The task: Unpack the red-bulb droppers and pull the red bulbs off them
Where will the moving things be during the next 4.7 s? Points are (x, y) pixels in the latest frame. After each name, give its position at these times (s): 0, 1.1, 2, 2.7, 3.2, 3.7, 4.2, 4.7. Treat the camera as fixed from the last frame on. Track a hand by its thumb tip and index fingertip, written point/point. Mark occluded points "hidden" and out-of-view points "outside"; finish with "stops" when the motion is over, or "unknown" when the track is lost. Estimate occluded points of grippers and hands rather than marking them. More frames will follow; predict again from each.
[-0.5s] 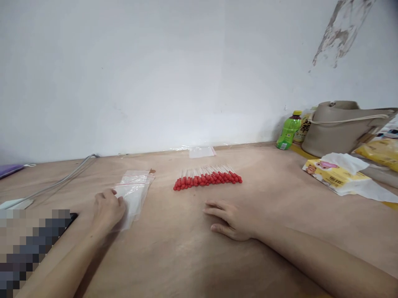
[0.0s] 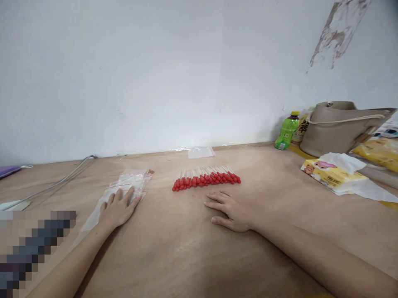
red rubber bulb: hidden (179, 178) (188, 205) (192, 203) hidden hidden hidden hidden
left hand: (139, 197)/(133, 188) (176, 178)/(176, 180) (187, 209)/(191, 203) (194, 205)/(199, 199) (194, 207)/(199, 202) (196, 207)/(201, 203) (193, 209)/(199, 206) (186, 207)/(190, 206)
right hand: (214, 222)/(205, 204) (214, 219)/(205, 203) (202, 203)/(201, 205) (201, 206)/(194, 200) (200, 207)/(194, 199) (202, 207)/(198, 204) (205, 207)/(201, 206) (211, 203)/(205, 201)

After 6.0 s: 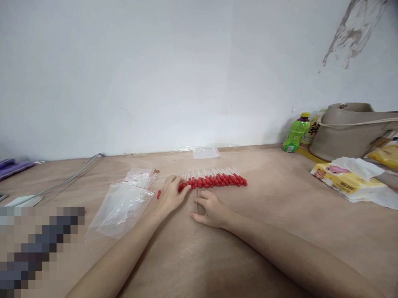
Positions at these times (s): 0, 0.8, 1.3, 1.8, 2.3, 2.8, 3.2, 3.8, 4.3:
red rubber bulb: hidden (183, 182) (192, 206) (198, 208) (198, 210) (198, 211) (198, 213) (155, 185) hidden
clear glass dropper tube: hidden (191, 170) (204, 208) (203, 210) (203, 211) (203, 212) (207, 213) (205, 195) (200, 200)
left hand: (189, 185)/(186, 185) (181, 185)/(181, 187) (189, 209)/(188, 208) (200, 211)/(204, 202) (201, 210)/(205, 202) (201, 212)/(205, 208) (198, 213)/(203, 211) (157, 185)/(159, 182) (170, 188)/(168, 185)
right hand: (192, 216)/(196, 208) (215, 203)/(210, 193) (207, 212)/(200, 198) (207, 210)/(201, 204) (206, 211)/(200, 204) (208, 211)/(204, 210) (210, 212)/(207, 211) (213, 200)/(206, 198) (196, 211)/(199, 202)

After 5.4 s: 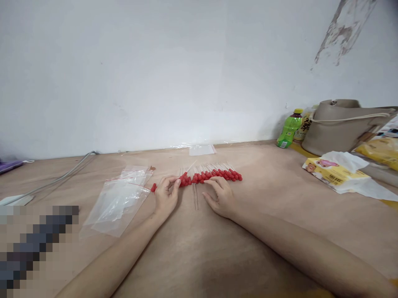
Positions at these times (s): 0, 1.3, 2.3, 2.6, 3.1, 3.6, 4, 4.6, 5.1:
red rubber bulb: (182, 178) (195, 201) (195, 206) (195, 208) (194, 213) (146, 178) (144, 183) (149, 187) (149, 187)
clear glass dropper tube: (192, 167) (200, 201) (201, 206) (201, 207) (202, 213) (207, 189) (200, 193) (201, 196) (201, 199)
left hand: (178, 181)/(180, 179) (197, 204)/(201, 197) (197, 209)/(201, 209) (196, 209)/(201, 208) (193, 215)/(200, 212) (147, 181)/(150, 177) (152, 181)/(150, 181) (198, 178)/(196, 174) (191, 173)/(188, 168)
right hand: (207, 193)/(204, 183) (205, 206)/(199, 199) (207, 208)/(201, 207) (208, 208)/(202, 206) (213, 213)/(204, 211) (216, 194)/(209, 189) (206, 194)/(203, 195) (194, 207)/(198, 198) (206, 192)/(202, 190)

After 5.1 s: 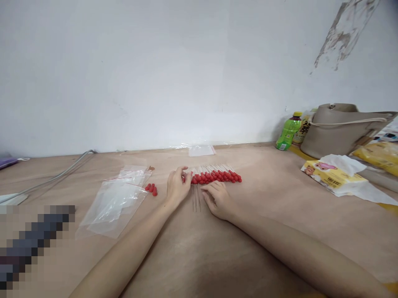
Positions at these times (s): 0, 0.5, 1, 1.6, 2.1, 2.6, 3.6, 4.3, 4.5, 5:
red rubber bulb: (185, 174) (188, 198) (192, 203) (197, 204) (197, 207) (197, 210) (173, 189) (150, 188) (144, 188) (144, 188)
clear glass dropper tube: (192, 168) (202, 197) (203, 202) (202, 204) (202, 209) (202, 210) (209, 192) (201, 196) stops
left hand: (190, 173)/(188, 169) (182, 203)/(185, 200) (195, 210)/(199, 197) (198, 208)/(203, 203) (197, 212)/(202, 210) (196, 213)/(202, 212) (171, 190)/(175, 185) (153, 179)/(150, 177) (179, 187)/(176, 182) (184, 184)/(183, 184)
right hand: (206, 194)/(201, 192) (209, 205)/(204, 186) (207, 205)/(202, 199) (205, 207)/(197, 203) (207, 212)/(199, 209) (209, 213)/(201, 208) (217, 194)/(211, 191) (198, 204)/(200, 197) (195, 208)/(198, 197) (197, 212)/(196, 194)

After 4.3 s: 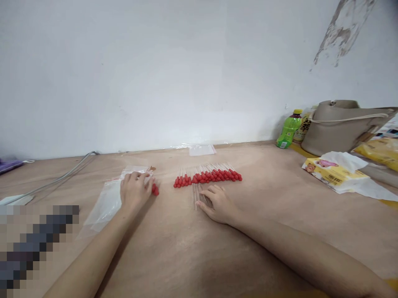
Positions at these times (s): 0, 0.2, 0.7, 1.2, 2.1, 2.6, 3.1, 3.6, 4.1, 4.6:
red rubber bulb: hidden hidden hidden (179, 176) (193, 201) (195, 203) (196, 205) (196, 208) (196, 211) (160, 174)
clear glass dropper tube: hidden hidden hidden (186, 168) (205, 200) (203, 202) (202, 204) (202, 207) (204, 211) (208, 190)
left hand: (154, 179)/(151, 178) (180, 186)/(177, 182) (185, 183)/(184, 183) (178, 181)/(178, 179) (194, 206)/(197, 190) (198, 206)/(202, 199) (199, 206)/(203, 202) (198, 209)/(203, 207) (198, 213)/(201, 211) (159, 178)/(162, 174)
right hand: (199, 203)/(201, 196) (196, 207)/(199, 196) (198, 210)/(197, 193) (199, 207)/(200, 189) (210, 200)/(207, 199) (205, 205)/(201, 199) (205, 206)/(201, 203) (208, 209)/(202, 206) (212, 211)/(204, 207) (217, 195)/(211, 190)

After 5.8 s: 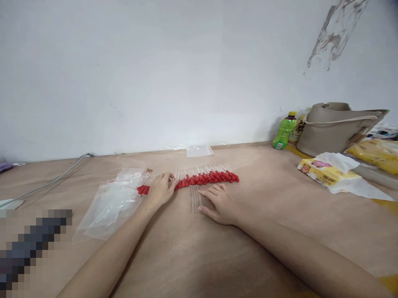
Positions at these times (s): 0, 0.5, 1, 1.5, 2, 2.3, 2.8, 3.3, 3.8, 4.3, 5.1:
red rubber bulb: hidden (170, 175) (185, 199) (189, 205) (194, 205) (193, 206) (193, 208) (192, 210) (159, 179) (140, 182) (137, 186)
clear glass dropper tube: hidden (176, 171) (200, 197) (200, 204) (199, 204) (200, 206) (200, 209) (200, 210) (210, 186) (208, 194) (207, 198)
left hand: (178, 179)/(175, 179) (170, 176)/(171, 173) (181, 202)/(183, 199) (193, 210)/(194, 196) (195, 208)/(200, 200) (196, 209)/(200, 203) (195, 212)/(200, 209) (193, 213)/(197, 210) (159, 183)/(163, 177) (144, 185)/(139, 183) (144, 182)/(139, 183)
right hand: (200, 210)/(198, 193) (203, 203)/(202, 193) (207, 202)/(206, 181) (205, 206)/(202, 203) (204, 207)/(197, 202) (203, 209)/(197, 204) (206, 212)/(199, 209) (209, 212)/(201, 209) (218, 191)/(211, 185) (210, 196)/(208, 195) (204, 211)/(202, 197)

